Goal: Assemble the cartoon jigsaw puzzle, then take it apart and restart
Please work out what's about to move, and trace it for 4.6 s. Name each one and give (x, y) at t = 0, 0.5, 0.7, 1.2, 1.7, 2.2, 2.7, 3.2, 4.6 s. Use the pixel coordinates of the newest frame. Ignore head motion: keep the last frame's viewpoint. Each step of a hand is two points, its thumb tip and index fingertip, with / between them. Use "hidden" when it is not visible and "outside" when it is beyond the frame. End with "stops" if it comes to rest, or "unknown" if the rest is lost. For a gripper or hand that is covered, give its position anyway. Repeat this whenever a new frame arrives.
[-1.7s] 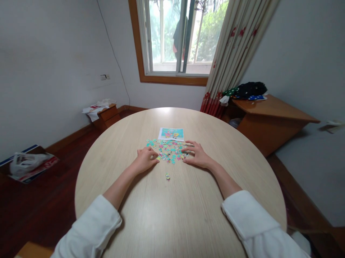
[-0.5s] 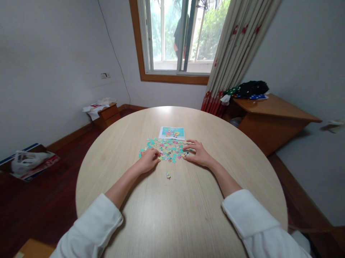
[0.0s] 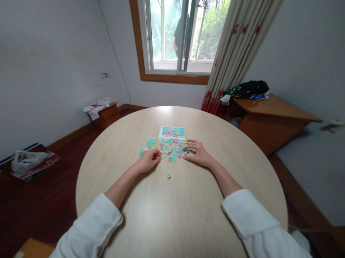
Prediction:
yellow puzzle piece: (185, 154) (186, 153) (189, 149) (169, 166) (172, 171) (171, 174) (172, 175) stops
left hand: (160, 160)/(159, 159) (160, 150)/(159, 148) (160, 149)/(159, 147) (171, 163)/(166, 161) (169, 171)/(164, 168) (168, 174)/(163, 171) (169, 174)/(164, 171) (169, 174)/(164, 171) (168, 155)/(158, 162)
right hand: (184, 157)/(183, 150) (184, 155)/(184, 150) (189, 148)/(188, 148) (169, 162)/(166, 162) (172, 173)/(173, 173) (172, 175)/(173, 174) (173, 175)/(175, 173) (174, 176)/(176, 175) (177, 165)/(184, 164)

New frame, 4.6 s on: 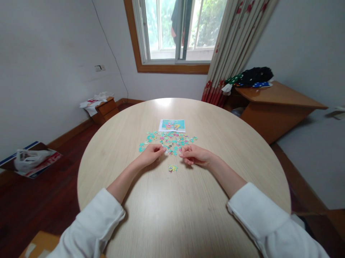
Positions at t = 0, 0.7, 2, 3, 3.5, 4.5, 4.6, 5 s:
left hand: (169, 148)/(159, 156) (172, 167)/(168, 161) (170, 167)/(166, 166) (171, 168)/(170, 165) (171, 168)/(170, 165) (165, 146)/(159, 152) stops
right hand: (179, 157)/(186, 156) (173, 166)/(179, 161) (176, 168)/(175, 165) (176, 167)/(175, 165) (177, 168)/(174, 165) (200, 136)/(200, 136) (198, 139)/(195, 137) (197, 140)/(195, 139)

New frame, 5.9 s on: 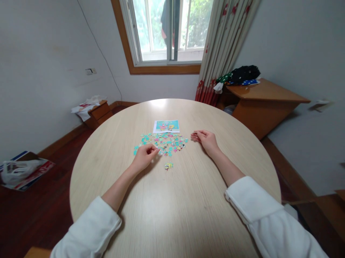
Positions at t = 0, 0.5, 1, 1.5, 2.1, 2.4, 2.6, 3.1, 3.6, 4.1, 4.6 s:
teal puzzle piece: (194, 134) (193, 134) (195, 134) (193, 134) (190, 137) (191, 136) (190, 136) (188, 137) (171, 150) (170, 156) (169, 164)
right hand: (194, 130)/(194, 133) (191, 134)/(193, 131) (193, 133)/(194, 131) (191, 134)/(192, 132) (188, 136)/(190, 135) (189, 136)/(190, 134) (190, 135)/(190, 133) (187, 136)/(188, 135) (169, 152)/(171, 151) (170, 156)/(171, 157) (168, 164)/(169, 163)

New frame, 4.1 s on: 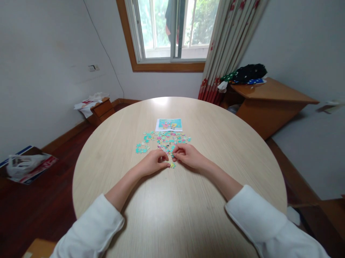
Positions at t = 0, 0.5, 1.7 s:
teal puzzle piece: (173, 155) (173, 163) (172, 164)
right hand: (172, 155)/(173, 156) (171, 163)/(172, 162) (172, 164)/(173, 163)

